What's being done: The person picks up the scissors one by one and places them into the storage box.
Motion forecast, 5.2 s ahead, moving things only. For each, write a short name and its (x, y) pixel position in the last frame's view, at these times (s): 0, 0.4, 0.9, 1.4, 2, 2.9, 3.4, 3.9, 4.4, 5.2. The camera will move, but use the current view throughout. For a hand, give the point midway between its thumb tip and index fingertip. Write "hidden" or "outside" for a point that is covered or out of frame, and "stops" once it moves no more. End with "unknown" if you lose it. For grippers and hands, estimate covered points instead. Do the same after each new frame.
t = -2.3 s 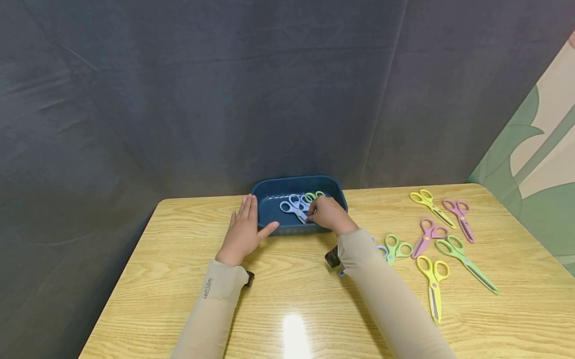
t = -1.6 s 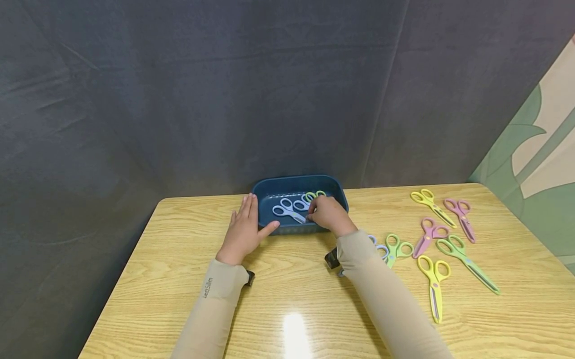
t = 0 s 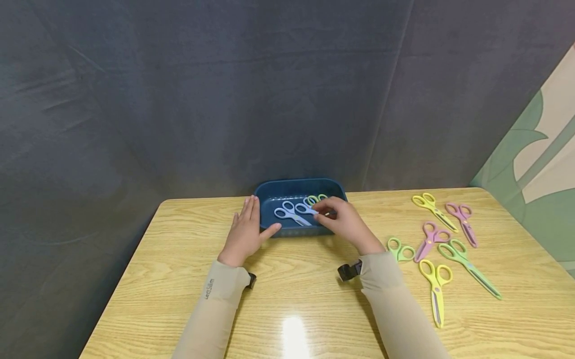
light blue scissors: (379, 253) (379, 253) (379, 253) (379, 253) (379, 253) (361, 261) (360, 257) (359, 254) (352, 250) (360, 232)
right hand: (320, 213) (324, 218) (331, 230) (339, 248) (346, 271) (356, 272) (355, 269) (344, 267) (342, 257) (355, 230)

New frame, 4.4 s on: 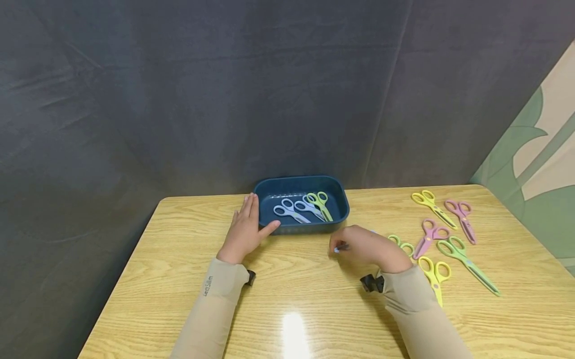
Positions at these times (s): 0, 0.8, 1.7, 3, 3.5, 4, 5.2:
light blue scissors: (349, 246) (355, 229) (366, 223) (343, 211) (333, 208) (318, 209) (292, 209)
right hand: (341, 254) (353, 228) (371, 203) (374, 190) (369, 195) (353, 199) (317, 196)

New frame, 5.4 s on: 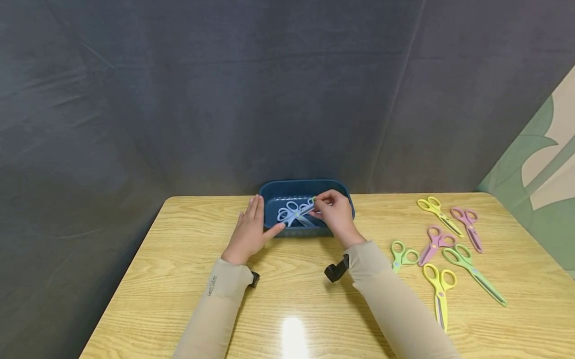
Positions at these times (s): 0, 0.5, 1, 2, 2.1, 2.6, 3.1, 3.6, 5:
light blue scissors: (297, 213) (296, 216) (293, 219) (291, 222) stops
right hand: (321, 201) (320, 205) (318, 211) (320, 221) (321, 221) (319, 221) (316, 221) (313, 214) (348, 205)

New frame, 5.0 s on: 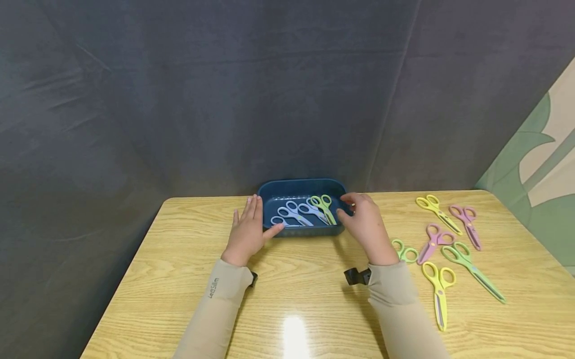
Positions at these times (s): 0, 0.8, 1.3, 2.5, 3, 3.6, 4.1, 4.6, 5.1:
light green scissors: (402, 257) (402, 257) (402, 257) (402, 257) (397, 258) (397, 259) (396, 257) (390, 254) (383, 248)
right hand: (347, 204) (372, 213) (385, 221) (401, 249) (401, 249) (401, 251) (399, 241) (399, 237) (399, 235)

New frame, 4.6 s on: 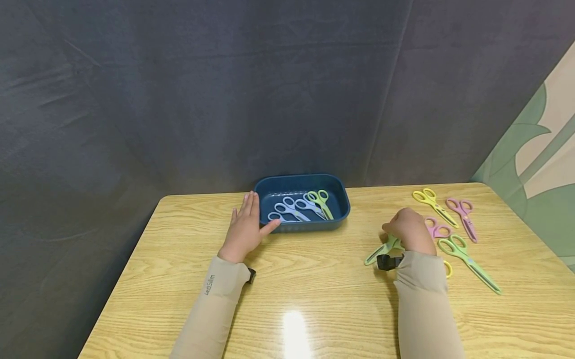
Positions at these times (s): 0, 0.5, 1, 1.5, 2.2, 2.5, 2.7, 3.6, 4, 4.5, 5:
light green scissors: (386, 248) (379, 242) (379, 241) (373, 234) (369, 230) (365, 227) (362, 223) (351, 210) (343, 206) (332, 206) (320, 206)
right hand: (396, 231) (396, 230) (397, 226) (394, 222) (389, 214) (387, 212) (385, 208) (376, 198) (369, 196) (359, 196) (345, 198)

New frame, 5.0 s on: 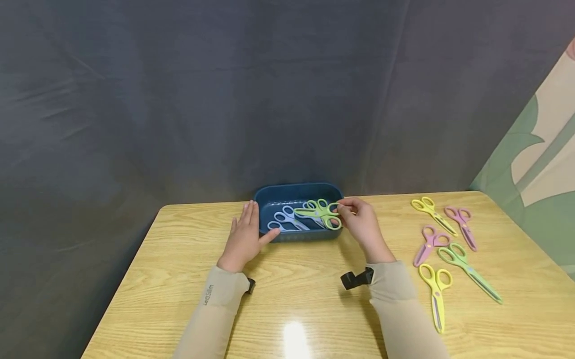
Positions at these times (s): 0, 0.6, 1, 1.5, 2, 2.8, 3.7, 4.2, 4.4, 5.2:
light green scissors: (319, 213) (307, 212) (300, 210) (297, 211) (297, 214) (296, 218) stops
right hand: (344, 205) (332, 203) (324, 200) (318, 200) (318, 208) (318, 214) (318, 217) (315, 212) stops

